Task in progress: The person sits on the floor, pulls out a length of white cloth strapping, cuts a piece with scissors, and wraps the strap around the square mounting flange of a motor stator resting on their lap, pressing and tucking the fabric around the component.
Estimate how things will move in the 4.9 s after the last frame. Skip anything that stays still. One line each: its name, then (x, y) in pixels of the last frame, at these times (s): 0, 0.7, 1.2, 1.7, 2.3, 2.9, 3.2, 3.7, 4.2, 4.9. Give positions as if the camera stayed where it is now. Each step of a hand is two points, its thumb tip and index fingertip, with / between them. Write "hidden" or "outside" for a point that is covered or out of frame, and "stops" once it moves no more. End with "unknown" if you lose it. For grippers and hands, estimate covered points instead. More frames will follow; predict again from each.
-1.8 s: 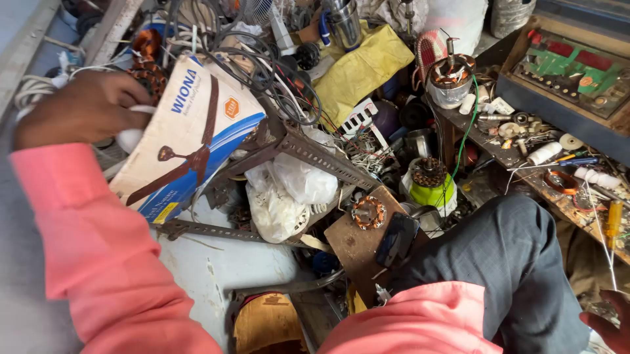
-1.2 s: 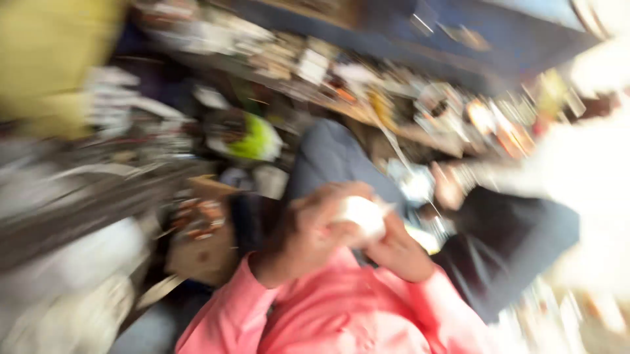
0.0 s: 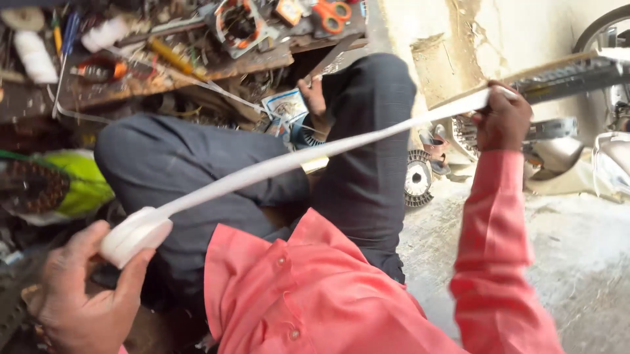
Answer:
roll of white cloth tape: (136, 237) (146, 227) (88, 215) outside (65, 282) (118, 329) (136, 329) (150, 275) hidden hidden
strip of white cloth tape: (320, 152) (286, 161) (270, 153) (278, 142) (259, 141) (261, 142) (270, 138) (279, 130) (255, 150) (275, 133)
orange-handled scissors: (329, 12) (318, 4) (392, 123) (418, 85) (372, 239) (206, 306) (221, 309) (209, 290) (209, 279) (220, 275)
left hand: (148, 240)/(107, 224) (146, 225)/(143, 204) (140, 219)/(124, 199) outside (130, 277)/(103, 267) (181, 307)/(102, 279) (188, 336)/(171, 255) (172, 284)/(164, 281) (164, 277)/(157, 272) (174, 276)/(166, 281)
right hand: (493, 86)/(488, 78) (326, 20)/(319, 0) (393, 155)/(379, 118) (406, 95)/(419, 50) (398, 243)/(361, 217) (239, 337)/(187, 300) (268, 329)/(206, 317) (238, 318)/(188, 282) (231, 307)/(189, 278) (240, 303)/(203, 281)

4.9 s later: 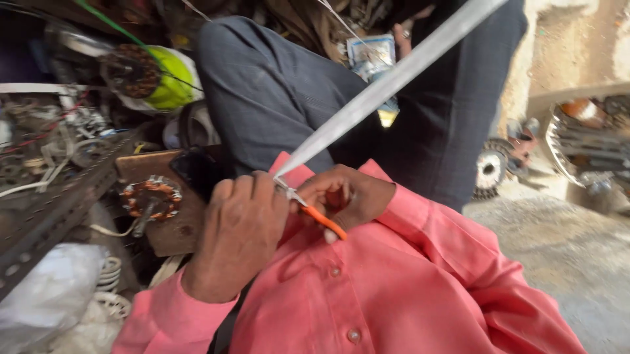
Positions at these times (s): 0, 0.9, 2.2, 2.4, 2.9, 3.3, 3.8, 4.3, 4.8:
roll of white cloth tape: hidden (174, 230) outside outside outside outside outside outside hidden
strip of white cloth tape: (389, 87) (449, 76) (449, 76) (466, 65) (336, 109) (242, 77) (236, 64) (233, 5) (102, 113)
orange-handled scissors: (311, 211) (358, 167) (285, 175) (282, 165) (299, 174) stops
square-flanged motor stator: outside outside outside outside outside outside outside outside (344, 27)
left hand: (278, 199)/(268, 201) (171, 209)/(135, 149) outside (325, 68)/(324, 61) (302, 98)/(309, 96) (243, 84)/(252, 77) outside outside (66, 122)/(65, 122)
right hand: (326, 242)/(293, 212) (360, 193)/(335, 153) (300, 175)/(298, 173) (305, 170)/(302, 166) (436, 121)/(437, 126) (535, 64)/(523, 55) outside outside (331, 6)/outside

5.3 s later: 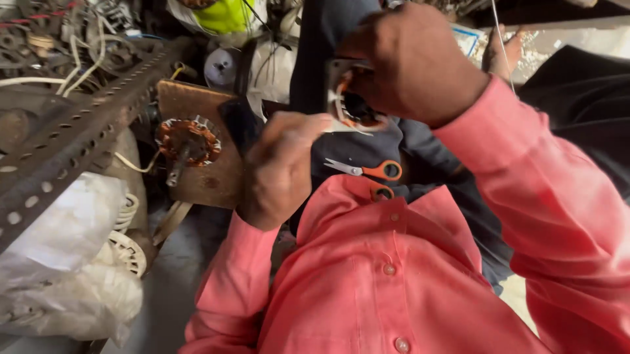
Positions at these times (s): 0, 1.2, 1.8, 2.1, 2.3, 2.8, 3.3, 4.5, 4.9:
strip of white cloth tape: (340, 126) (303, 124) (353, 111) (341, 114) (339, 118) (368, 163) (363, 152) (327, 121) (340, 154)
square-flanged motor stator: (358, 95) (367, 93) (372, 82) (356, 80) stops
left hand: (306, 137)/(321, 118) (300, 125)/(298, 111) (342, 114)/(339, 106) (331, 118)/(328, 110) (333, 133)/(330, 123) (344, 175)/(341, 165) (337, 168)/(335, 159) (310, 139)/(305, 147) (322, 160)/(317, 156)
right hand: (356, 84)/(352, 65) (373, 129)/(371, 121) (349, 147)/(366, 104) (338, 146)/(355, 104) (332, 148)/(340, 122) (350, 165)/(360, 170) (351, 163)/(348, 163) (343, 119)/(330, 110) (327, 163)/(332, 155)

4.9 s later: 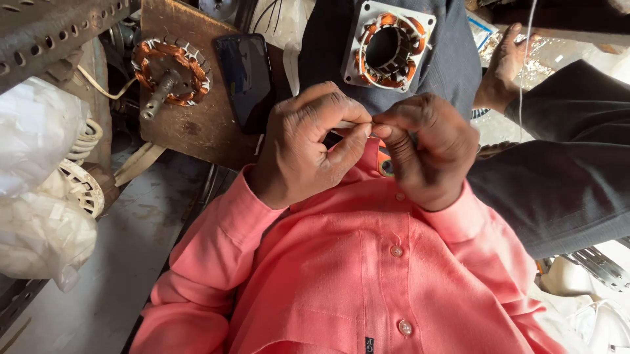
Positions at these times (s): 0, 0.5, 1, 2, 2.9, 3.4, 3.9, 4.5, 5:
strip of white cloth tape: (359, 126) (370, 120) (334, 81) (355, 70) (374, 80) (401, 92) (413, 101) (404, 110) (417, 113)
square-flanged motor stator: (390, 47) (390, 47) (390, 47) (394, 46) (412, 58) stops
left hand: (368, 123)/(365, 117) (367, 127)/(365, 113) (326, 86)/(321, 90) (353, 74)/(342, 79) (350, 104)/(340, 109) (386, 162)/(370, 164) (385, 102)/(397, 95) (397, 108)/(400, 101) (392, 116)/(397, 114)
right hand: (372, 128)/(379, 120) (380, 118)/(373, 125) (401, 100)/(407, 97) (388, 73)/(382, 62) (422, 73)/(429, 68) (420, 106)/(410, 104) (411, 121)/(418, 98) (404, 112)/(406, 85) (405, 127)/(393, 108)

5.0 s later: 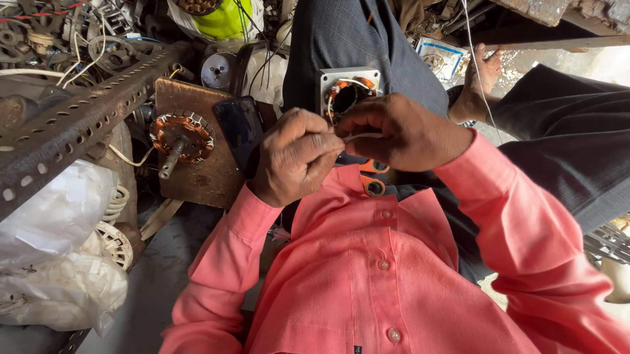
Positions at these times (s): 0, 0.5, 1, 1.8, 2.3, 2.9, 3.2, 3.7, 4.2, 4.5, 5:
strip of white cloth tape: (356, 137) (346, 123) (347, 127) (341, 126) (337, 126) (330, 162) (325, 183) (278, 131) (293, 124) (366, 115) (362, 120)
left hand: (337, 143)/(338, 141) (331, 130)/(335, 125) (336, 130)/(335, 122) (332, 134)/(324, 127) (328, 138)/(317, 143) (321, 172)/(298, 160) (312, 188)/(309, 189) (386, 190)/(394, 158) (359, 151)/(365, 146) (363, 104)/(364, 99) (362, 106)/(369, 99)
right hand: (351, 150)/(338, 136) (348, 141)/(347, 130) (346, 133)/(350, 130) (349, 133)/(356, 117) (354, 116)/(361, 111) (427, 222)/(415, 218) (398, 194)/(384, 191) (385, 179)/(381, 178) (387, 159)/(387, 147) (398, 128)/(402, 118) (414, 96)/(417, 92)

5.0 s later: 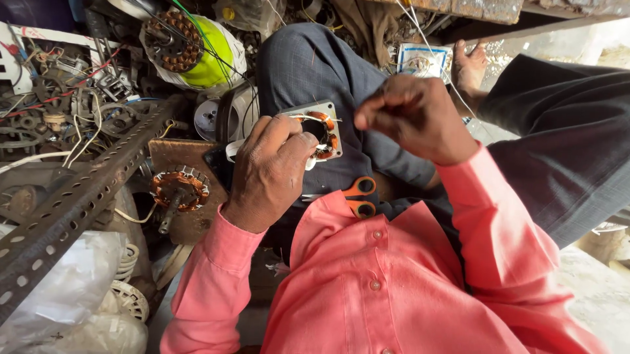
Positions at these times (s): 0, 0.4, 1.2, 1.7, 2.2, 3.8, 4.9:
strip of white cloth tape: (311, 161) (310, 161) (313, 165) (238, 148) (327, 158) (443, 177) (334, 210)
square-flanged motor stator: (313, 133) (312, 131) (312, 132) (312, 134) (314, 132) (298, 132) (298, 139)
left hand: (308, 148)/(312, 142) (310, 145)/(311, 141) (314, 148)/(316, 143) (324, 152)/(324, 150) (318, 150)/(328, 137) (304, 172)/(299, 157) (326, 251)/(321, 211)
right hand: (359, 125)/(362, 121) (381, 127)/(391, 114) (345, 166)/(339, 159) (335, 160)/(338, 148) (341, 157)/(346, 153) (515, 229)/(543, 205) (404, 235)/(392, 227)

